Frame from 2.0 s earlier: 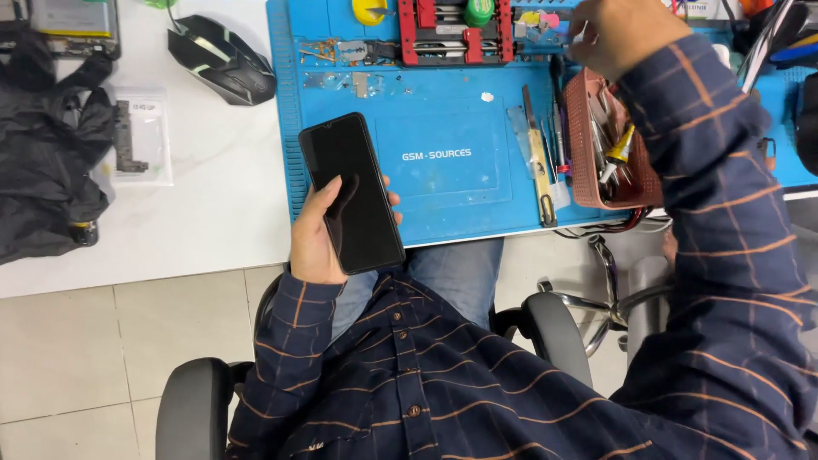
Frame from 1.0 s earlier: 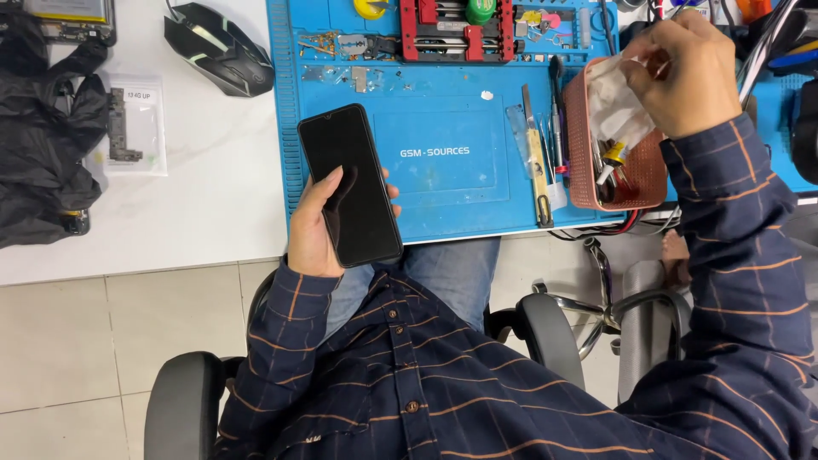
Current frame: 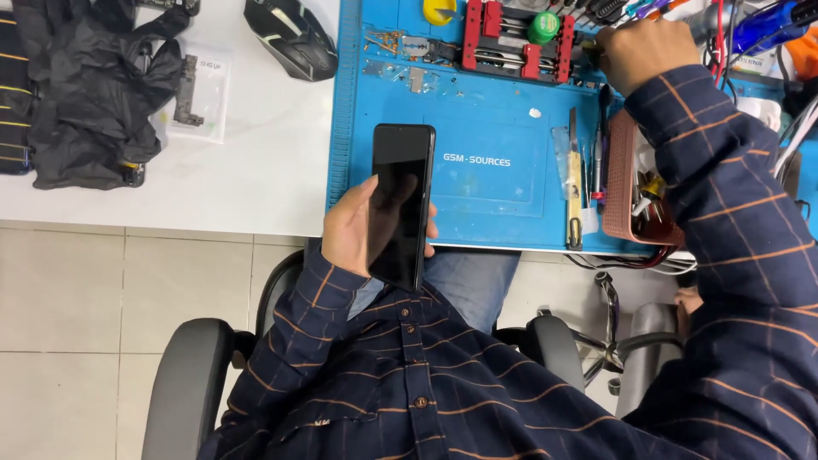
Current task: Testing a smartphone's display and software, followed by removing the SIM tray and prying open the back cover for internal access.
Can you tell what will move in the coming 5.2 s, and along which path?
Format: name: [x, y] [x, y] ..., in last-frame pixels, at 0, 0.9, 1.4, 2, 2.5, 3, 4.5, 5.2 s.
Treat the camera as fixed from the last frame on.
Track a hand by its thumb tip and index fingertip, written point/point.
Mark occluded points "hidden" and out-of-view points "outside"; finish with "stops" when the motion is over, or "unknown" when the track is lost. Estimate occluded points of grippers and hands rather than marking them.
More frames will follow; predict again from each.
black smartphone: [400, 204] [413, 197] [409, 196] [398, 189] [383, 169] [348, 166] [366, 187] [298, 215]
metal SIM ejector pin: hidden [509, 187] [456, 188] [443, 181] [425, 166] [426, 128] stops
SIM card tray: hidden hidden hidden hidden hidden hidden [416, 177] [381, 114]
left hand: [376, 178]/[427, 180] [461, 232]/[376, 137] [461, 231]/[365, 140] [449, 222]/[347, 141] [426, 190]/[332, 126] [390, 187]/[289, 124] [391, 205]/[319, 147] [327, 217]/[272, 158]
right hand: [605, 52]/[612, 43] [501, 194]/[513, 196] [457, 197]/[456, 193] [447, 190]/[450, 190] [436, 159]/[433, 168] [425, 145]/[427, 129] [432, 170]/[437, 175] [377, 132]/[385, 134]

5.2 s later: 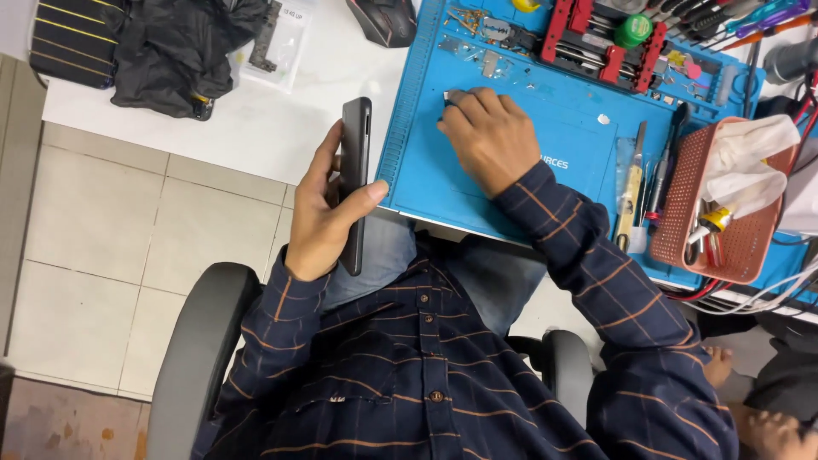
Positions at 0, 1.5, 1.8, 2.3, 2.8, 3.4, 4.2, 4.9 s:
black smartphone: [355, 183] [376, 132] [318, 101] [396, 115] [413, 122] [442, 126] [465, 155] [524, 197]
SIM card tray: [452, 97] hidden hidden hidden hidden hidden hidden [446, 114]
left hand: [386, 189]/[340, 121] [197, 167]/[325, 165] [334, 131]/[306, 56] [453, 143]/[371, 28] [475, 152]/[364, 30] [489, 175]/[379, 47] [503, 203]/[417, 85] [535, 230]/[497, 138]
right hand: [444, 116]/[451, 119] [428, 154]/[445, 125] [383, 190]/[375, 131] [440, 226]/[412, 178] [446, 229]/[432, 200] [456, 239]/[460, 227] [463, 262]/[473, 246] [594, 173]/[598, 165]

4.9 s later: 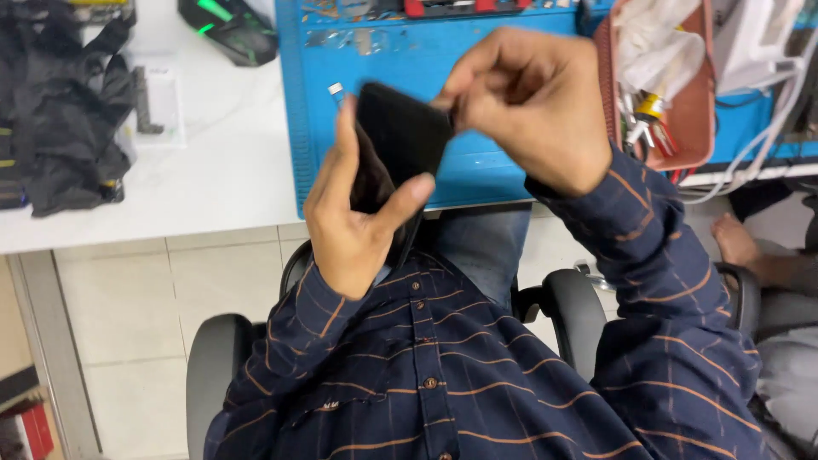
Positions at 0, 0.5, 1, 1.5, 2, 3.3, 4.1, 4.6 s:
black smartphone: [396, 153] [451, 161] [437, 183] [444, 215] [451, 227] [463, 194] [385, 106] [394, 126]
left hand: [425, 181]/[343, 106] [474, 182]/[407, 94] [454, 202]/[410, 114] [452, 240]/[435, 142] [454, 257]/[469, 168] [430, 233]/[467, 104] [401, 91]/[345, 44] [436, 135]/[386, 48]
right hand: [457, 102]/[451, 93] [516, 166]/[494, 104] [504, 190]/[476, 141] [503, 248]/[481, 203] [505, 271]/[487, 230] [523, 215]/[503, 158] [441, 179]/[436, 148] [433, 208]/[425, 182]

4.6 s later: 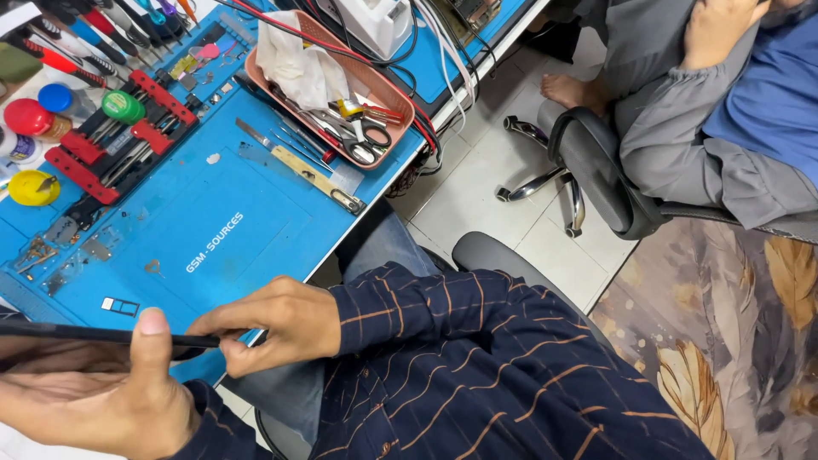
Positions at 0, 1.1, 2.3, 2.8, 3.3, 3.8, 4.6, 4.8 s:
black smartphone: [89, 348] [94, 318] [59, 335] [74, 308] [195, 251] [188, 320] [128, 324] [124, 323]
left hand: [139, 316]/outside [133, 295]/outside [26, 324]/[0, 316] [128, 284]/outside [246, 278]/[60, 268] [238, 332]/[114, 302] [116, 314]/[44, 291] [133, 313]/[26, 306]
right hand: [233, 340]/[194, 337] [209, 313]/[190, 278] [201, 323]/[167, 307] [222, 339]/[196, 319] [262, 344]/[273, 345] [169, 218]/[168, 192] [181, 327]/[159, 297] [163, 311]/[139, 268]

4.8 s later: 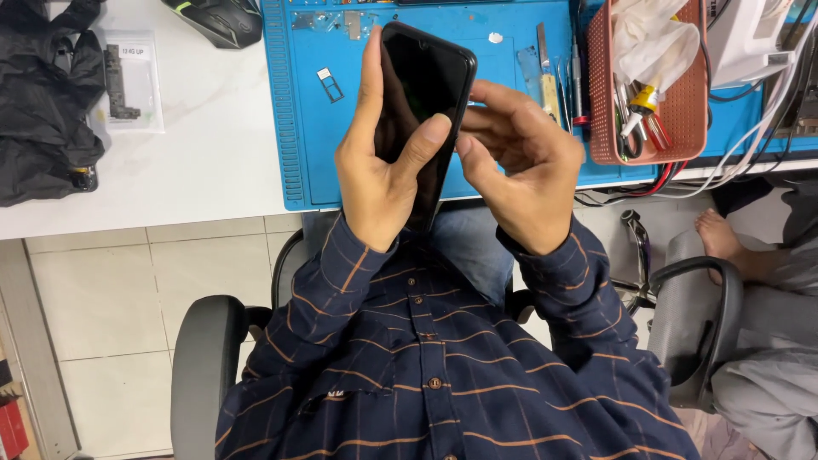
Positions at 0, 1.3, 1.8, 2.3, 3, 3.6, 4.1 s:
black smartphone: [419, 118] [433, 122] [425, 133] [419, 140] [383, 88] [375, 90] [385, 98]
left hand: [440, 118]/[373, 35] [458, 144]/[396, 46] [451, 153]/[392, 56] [442, 163]/[393, 61] [425, 96]/[348, 30] [429, 155]/[322, 48] [423, 169]/[342, 57]
right hand: [458, 138]/[471, 88] [480, 142]/[469, 68] [482, 141]/[468, 90] [488, 135]/[466, 102] [439, 198]/[436, 151] [455, 179]/[430, 139] [446, 184]/[437, 139]

